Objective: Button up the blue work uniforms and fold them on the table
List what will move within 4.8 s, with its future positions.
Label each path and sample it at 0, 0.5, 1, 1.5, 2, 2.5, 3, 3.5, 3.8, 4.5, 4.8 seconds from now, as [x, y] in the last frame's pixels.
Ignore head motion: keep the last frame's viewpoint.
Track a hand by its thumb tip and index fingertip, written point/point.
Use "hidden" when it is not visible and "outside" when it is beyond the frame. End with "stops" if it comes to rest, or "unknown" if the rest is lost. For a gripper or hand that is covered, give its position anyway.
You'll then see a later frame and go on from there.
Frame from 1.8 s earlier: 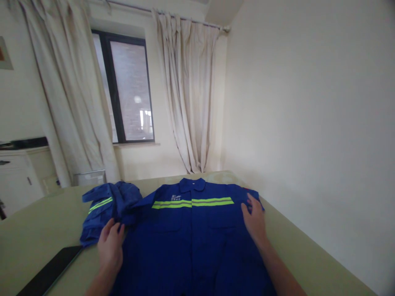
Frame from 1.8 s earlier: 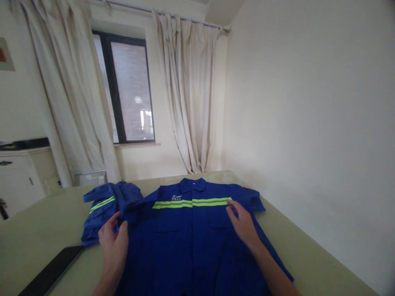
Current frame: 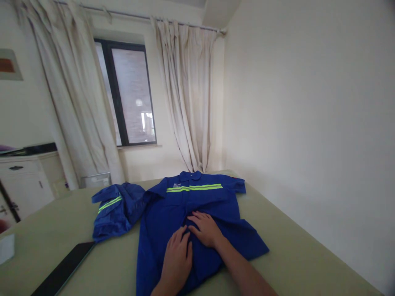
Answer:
blue work shirt with reflective stripes: [194, 214] [192, 212] [192, 210] [192, 211] [190, 210] [191, 210] [192, 209] [194, 223] stops
left hand: [187, 242]/[189, 230] [175, 234]/[183, 231] [181, 239]/[184, 225] [187, 233]/[189, 226] [184, 230]/[190, 227] [189, 232]/[192, 229] [190, 239]/[196, 239] [187, 251]/[190, 248] [188, 241]/[195, 231] [184, 238]/[189, 230] [186, 239]/[192, 235]
right hand: [191, 227]/[188, 218] [185, 254]/[185, 239] [188, 250]/[183, 233] [191, 224]/[191, 233] [193, 223]/[194, 232] [192, 227]/[191, 235] [200, 216]/[199, 221] [212, 207]/[212, 212] [200, 210]/[199, 221] [198, 238]/[194, 236] [194, 240]/[193, 239]

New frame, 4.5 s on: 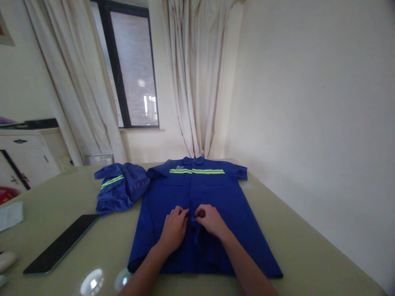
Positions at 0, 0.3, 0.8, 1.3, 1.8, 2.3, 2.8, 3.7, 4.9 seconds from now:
blue work shirt with reflective stripes: [195, 206] [195, 206] [194, 204] [194, 204] [195, 205] [193, 213] [194, 212] [196, 212] [195, 218]
left hand: [185, 218]/[190, 211] [186, 219]/[193, 216] [187, 210]/[189, 215] [186, 209]/[189, 211] [195, 226]/[194, 211] [189, 228]/[189, 234] [188, 212]/[193, 214] [195, 219]/[198, 209] [191, 200]/[193, 202]
right hand: [198, 219]/[195, 217] [195, 220]/[194, 219] [190, 214]/[190, 216] [191, 210]/[193, 214] [203, 202]/[199, 199] [197, 217]/[195, 214] [199, 214]/[197, 212] [204, 207]/[198, 200] [196, 203]/[195, 207]

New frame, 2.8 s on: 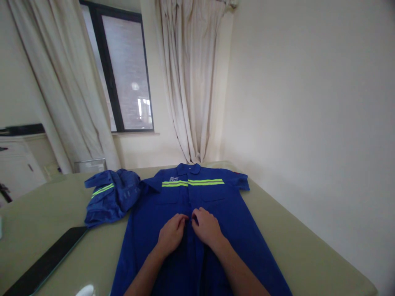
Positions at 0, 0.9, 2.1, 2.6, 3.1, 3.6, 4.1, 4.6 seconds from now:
blue work shirt with reflective stripes: [190, 218] [192, 218] [191, 224] [194, 226] [197, 236] [196, 231] stops
left hand: [184, 218]/[189, 220] [191, 225]/[194, 215] [187, 205]/[189, 208] [192, 215]/[194, 207] [195, 223]/[194, 225] [191, 204]/[192, 205] [190, 202]/[191, 205] [191, 200]/[194, 203]
right hand: [195, 220]/[193, 218] [200, 212]/[194, 205] [192, 209]/[191, 213] [200, 207]/[196, 201] [194, 207]/[191, 206] [196, 205]/[193, 207] [196, 205]/[193, 206] [197, 203]/[196, 206]

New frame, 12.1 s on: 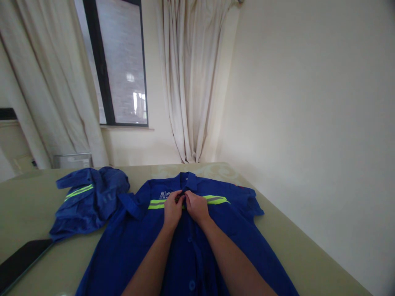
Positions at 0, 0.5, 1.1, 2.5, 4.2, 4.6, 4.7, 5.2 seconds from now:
blue work shirt with reflective stripes: [189, 239] [189, 239] [189, 239] [190, 243] [117, 198] stops
left hand: [182, 196]/[183, 192] [182, 196]/[184, 193] [182, 196]/[183, 193] [204, 291]/[205, 255] [186, 246]/[193, 233] [183, 245]/[191, 236] [183, 245]/[189, 236] [183, 248]/[191, 241]
right hand: [186, 196]/[185, 197] [187, 197]/[186, 197] [187, 198]/[185, 198] [202, 188]/[206, 182] [170, 242]/[166, 235] [169, 244]/[166, 234] [168, 245]/[166, 234] [163, 251]/[164, 233]

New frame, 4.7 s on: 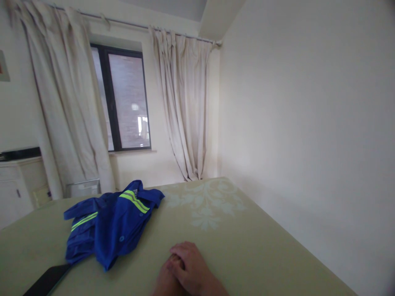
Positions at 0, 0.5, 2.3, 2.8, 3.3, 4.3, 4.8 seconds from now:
blue work shirt with reflective stripes: [123, 221] [123, 221] [123, 221] [123, 221] [123, 221] [164, 227] [187, 233]
left hand: [185, 269]/[192, 258] [185, 270]/[192, 263] [188, 271]/[193, 268] [187, 271]/[192, 270] [188, 271]/[192, 269] [153, 236]/[163, 229] [166, 246]/[162, 230]
right hand: [169, 266]/[167, 255] [164, 271]/[165, 253] [172, 262]/[180, 279] stops

